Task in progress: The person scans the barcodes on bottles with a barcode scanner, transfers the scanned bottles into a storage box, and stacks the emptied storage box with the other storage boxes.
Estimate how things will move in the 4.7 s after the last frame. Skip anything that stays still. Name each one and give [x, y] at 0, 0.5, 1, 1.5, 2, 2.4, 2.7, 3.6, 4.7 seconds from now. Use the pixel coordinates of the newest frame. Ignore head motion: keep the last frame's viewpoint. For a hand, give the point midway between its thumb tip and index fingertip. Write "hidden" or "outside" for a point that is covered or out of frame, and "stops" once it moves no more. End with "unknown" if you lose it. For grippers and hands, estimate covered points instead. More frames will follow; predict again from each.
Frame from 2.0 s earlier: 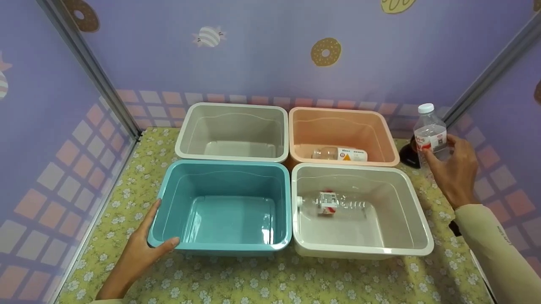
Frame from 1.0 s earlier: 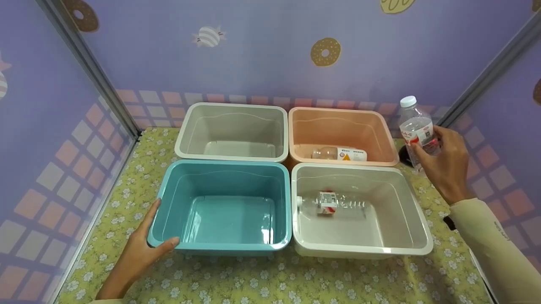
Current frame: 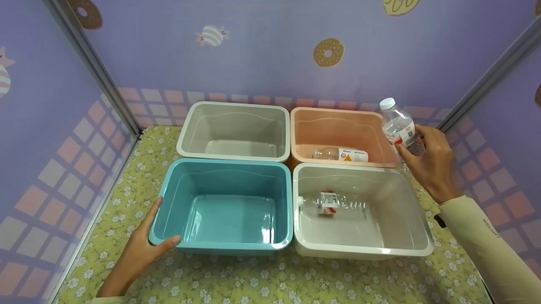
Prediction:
clear water bottle with red and white label: [403, 139] [397, 138] [389, 136] [380, 137] [369, 137] [362, 137] [352, 137] [334, 137] [308, 137]
right hand: [403, 133] [396, 133] [389, 133] [380, 134] [369, 133] [360, 134] [350, 134] [331, 134] [306, 134]

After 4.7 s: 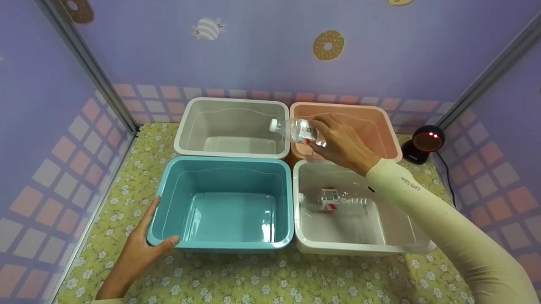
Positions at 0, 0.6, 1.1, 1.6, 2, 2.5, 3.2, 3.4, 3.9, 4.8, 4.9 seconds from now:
clear water bottle with red and white label: [308, 133] [297, 134] [289, 134] [279, 134] [269, 133] [260, 134] [244, 139] [242, 140] [240, 140] stops
right hand: [306, 130] [294, 131] [287, 131] [275, 132] [268, 130] [257, 131] [241, 133] [239, 134] [235, 136] stops

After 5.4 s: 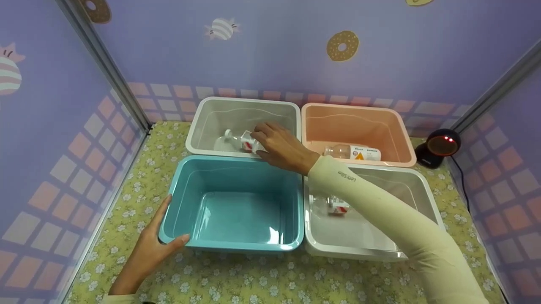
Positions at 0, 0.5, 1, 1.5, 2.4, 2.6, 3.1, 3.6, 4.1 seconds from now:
right hand: [250, 139] [267, 142] [276, 147] [289, 156] [309, 175] [313, 180] [319, 190] [325, 196] [331, 198]

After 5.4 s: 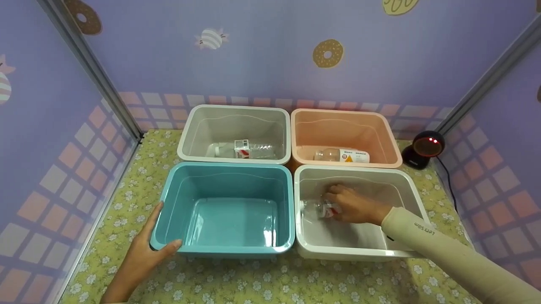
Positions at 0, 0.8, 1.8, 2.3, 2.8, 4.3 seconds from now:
clear water bottle with red and white label: [335, 209] [334, 213] [337, 215] [337, 207] [344, 197] [376, 179]
right hand: [323, 205] [322, 210] [327, 213] [327, 203] [331, 191] [366, 176]

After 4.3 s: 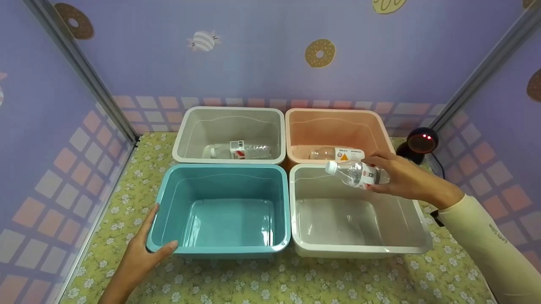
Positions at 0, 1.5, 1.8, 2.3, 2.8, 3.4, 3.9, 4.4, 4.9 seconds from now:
clear water bottle with red and white label: [369, 176] [394, 159] [398, 158] [403, 156] [405, 155] [408, 155] [416, 156] [424, 157] [429, 162]
right hand: [359, 173] [384, 156] [388, 155] [393, 152] [399, 153] [402, 152] [410, 153] [421, 152] [424, 158]

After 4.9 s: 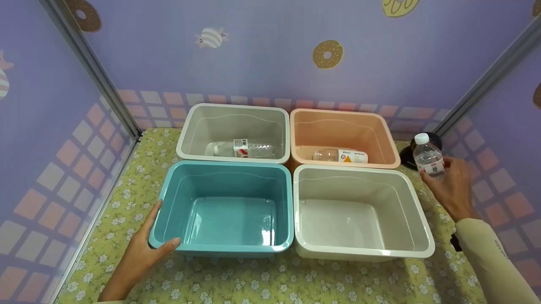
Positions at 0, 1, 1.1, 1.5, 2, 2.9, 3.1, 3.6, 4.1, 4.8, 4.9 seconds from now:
clear water bottle with red and white label: [433, 166] [433, 171] [433, 171] [432, 170] [429, 169] [434, 150] [431, 148] [421, 144] [412, 142] [397, 141] [395, 141]
right hand: [428, 163] [428, 167] [429, 167] [429, 166] [426, 165] [430, 146] [427, 144] [417, 140] [408, 137] [394, 139] [392, 139]

